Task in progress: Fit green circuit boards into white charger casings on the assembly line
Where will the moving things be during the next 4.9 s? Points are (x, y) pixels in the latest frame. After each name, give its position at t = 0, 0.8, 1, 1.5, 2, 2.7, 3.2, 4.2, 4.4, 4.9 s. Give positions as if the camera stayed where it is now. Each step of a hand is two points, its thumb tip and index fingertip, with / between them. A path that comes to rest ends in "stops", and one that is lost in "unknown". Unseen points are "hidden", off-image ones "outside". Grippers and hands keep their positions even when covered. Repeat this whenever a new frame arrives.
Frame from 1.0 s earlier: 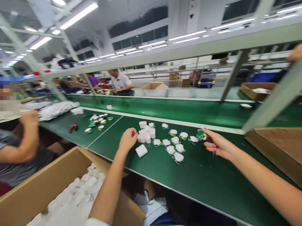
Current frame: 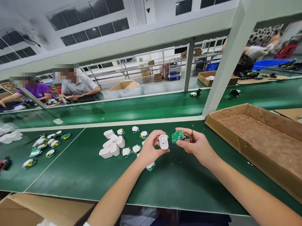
green circuit board with white top: (178, 136) (170, 148) (171, 150) (170, 152) (173, 150) (171, 151) (169, 148) (165, 145) (165, 144) (168, 147)
white charger casing: (164, 142) (168, 151) (168, 152) (167, 152) (164, 146) (167, 150) (166, 150) (164, 145) (163, 145) (165, 148)
black tweezers: (192, 136) (182, 153) (182, 154) (179, 156) (187, 158) (178, 156) (179, 148) (181, 136) (189, 140) (188, 145)
left hand: (170, 150)/(167, 135) (174, 159)/(175, 144) (173, 159)/(175, 146) (171, 156)/(173, 147) (167, 151)/(169, 142) (168, 155)/(174, 142) (169, 155)/(174, 144) (167, 151)/(168, 139) (164, 150)/(168, 138) (164, 152)/(170, 141)
right hand: (175, 141)/(174, 130) (172, 157)/(163, 143) (172, 157)/(163, 145) (171, 158)/(164, 150) (171, 159)/(168, 143) (172, 156)/(165, 147) (168, 157)/(163, 143) (172, 139)/(185, 148) (174, 138)/(174, 142) (173, 143)/(172, 147)

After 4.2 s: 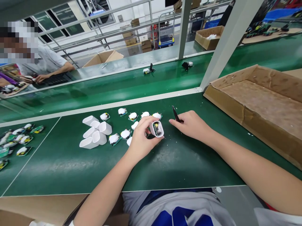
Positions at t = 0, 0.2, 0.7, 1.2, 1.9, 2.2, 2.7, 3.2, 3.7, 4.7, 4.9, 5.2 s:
black tweezers: (176, 116) (188, 119) (187, 126) (188, 127) (191, 129) (196, 126) (165, 123) (169, 129) hidden hidden hidden hidden
left hand: (161, 135)/(161, 121) (158, 133)/(161, 119) (157, 136)/(164, 123) (156, 135)/(163, 123) (159, 136)/(161, 124) (165, 137)/(159, 127) (158, 128)/(156, 124) (155, 130)/(158, 125) (157, 129)/(159, 125) (158, 130)/(159, 126) stops
right hand: (166, 119)/(181, 128) (169, 120)/(169, 124) (168, 125)/(166, 130) (169, 125)/(168, 130) (169, 127)/(168, 133) (177, 126)/(172, 129) (173, 125)/(164, 123) (174, 128)/(163, 126) (176, 130)/(164, 128) stops

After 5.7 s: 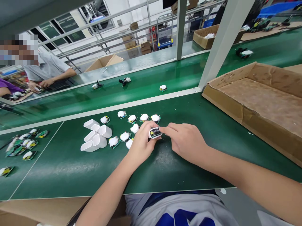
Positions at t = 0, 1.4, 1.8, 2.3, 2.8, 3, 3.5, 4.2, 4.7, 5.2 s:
white charger casing: (155, 133) (147, 135) (148, 136) (149, 136) (147, 136) (148, 136) (148, 136) (150, 136) (117, 157) (142, 100)
black tweezers: hidden hidden hidden hidden hidden hidden hidden hidden (169, 136) (170, 97)
left hand: (156, 134)/(159, 131) (158, 135)/(158, 130) (158, 136)/(160, 131) (156, 136)/(159, 131) (156, 137)/(160, 133) (157, 138)/(160, 133) (156, 137)/(160, 133) (153, 136)/(159, 130) (157, 136)/(156, 121) (158, 134)/(163, 124)
right hand: (173, 134)/(160, 131) (170, 128)/(162, 133) (171, 128)/(162, 133) (172, 126)/(162, 132) (171, 127)/(163, 133) (172, 125)/(164, 132) (172, 127)/(163, 133) (170, 127)/(162, 132) (160, 135)/(153, 126) (165, 99)/(163, 94)

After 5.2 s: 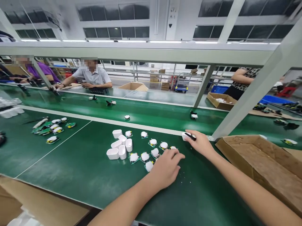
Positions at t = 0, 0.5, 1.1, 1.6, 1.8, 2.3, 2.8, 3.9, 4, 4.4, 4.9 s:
white charger casing: (186, 136) (175, 122) (176, 127) stops
green circuit board with white top: (174, 149) (174, 149) (174, 149) (175, 152) (183, 151) (189, 157) (191, 160) (188, 176) (187, 176) (184, 174) (177, 164)
white charger casing: (129, 145) (129, 145) (129, 145) (132, 145) (137, 141) (167, 152) (173, 154) (180, 174) (180, 174) (181, 176) (175, 163)
black tweezers: (190, 136) (179, 119) (191, 142) (175, 149) (187, 150) (197, 157) (204, 161) (199, 180) (197, 180) (191, 169) (195, 157)
left hand: (178, 166)/(185, 158) (175, 162)/(178, 158) (129, 146)/(135, 135) (131, 150)/(135, 141) (137, 149)/(140, 139) (175, 160)/(170, 148) (181, 165)/(176, 148) (189, 188)/(191, 168) (188, 185)/(190, 167) (182, 179)/(187, 170) (180, 172)/(179, 159)
right hand: (186, 136)/(185, 131) (178, 122)/(179, 118) (192, 144)/(183, 145) (174, 158)/(170, 150) (178, 154)/(180, 153) (188, 157)/(184, 153) (189, 167)/(187, 155) (183, 185)/(183, 167) (182, 187)/(181, 167) (181, 176)/(180, 162) (188, 158)/(187, 161)

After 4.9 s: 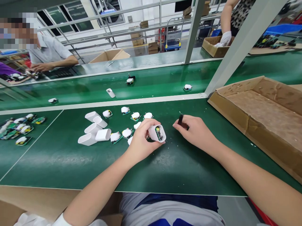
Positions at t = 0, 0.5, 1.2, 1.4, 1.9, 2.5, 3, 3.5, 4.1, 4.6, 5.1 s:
green circuit board with white top: (159, 133) (161, 133) (161, 132) (161, 133) (161, 134) (161, 135) (160, 134) (153, 129) (153, 127) (150, 129) (151, 129)
white charger casing: (157, 133) (157, 133) (157, 132) (157, 133) (158, 134) (159, 135) (158, 134) (153, 129) stops
black tweezers: (181, 121) (191, 131) (191, 130) (192, 127) (191, 122) (191, 123) (192, 124) (187, 125) (176, 132) stops
left hand: (164, 141)/(161, 127) (160, 138)/(163, 126) (162, 140)/(162, 126) (163, 141)/(162, 126) (165, 143)/(163, 126) (165, 144)/(164, 126) (164, 143)/(163, 126) (161, 137)/(156, 123) (160, 135)/(154, 121) (162, 136)/(154, 124) (162, 137)/(155, 125)
right hand: (173, 123)/(173, 127) (174, 130)/(170, 133) (174, 130)/(171, 132) (175, 128)/(172, 128) (178, 124)/(175, 124) (177, 126)/(174, 126) (178, 126)/(175, 127) (173, 129)/(171, 130) (165, 137)/(163, 139) (166, 136)/(164, 139) (166, 135)/(165, 136)

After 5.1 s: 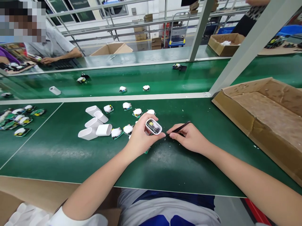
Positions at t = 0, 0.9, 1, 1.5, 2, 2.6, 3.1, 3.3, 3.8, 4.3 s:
green circuit board with white top: (153, 126) (161, 134) (161, 134) (160, 133) (160, 131) (160, 131) (160, 133) stops
white charger casing: (153, 127) (161, 134) (161, 134) (159, 133) (157, 131) (157, 131) (158, 133) stops
black tweezers: (179, 129) (192, 130) (192, 130) (197, 121) (179, 127) (179, 129) (177, 131) hidden hidden hidden
left hand: (165, 134)/(157, 122) (168, 139)/(161, 132) (169, 139)/(161, 132) (167, 138)/(158, 130) (163, 132)/(157, 130) (163, 133)/(157, 131) (163, 134)/(158, 132) (165, 135)/(159, 131) stops
right hand: (169, 133)/(167, 134) (175, 133)/(173, 129) (174, 133)/(172, 129) (185, 123)/(176, 119) (181, 129)/(167, 124) (183, 133)/(166, 126) (180, 134)/(164, 128) stops

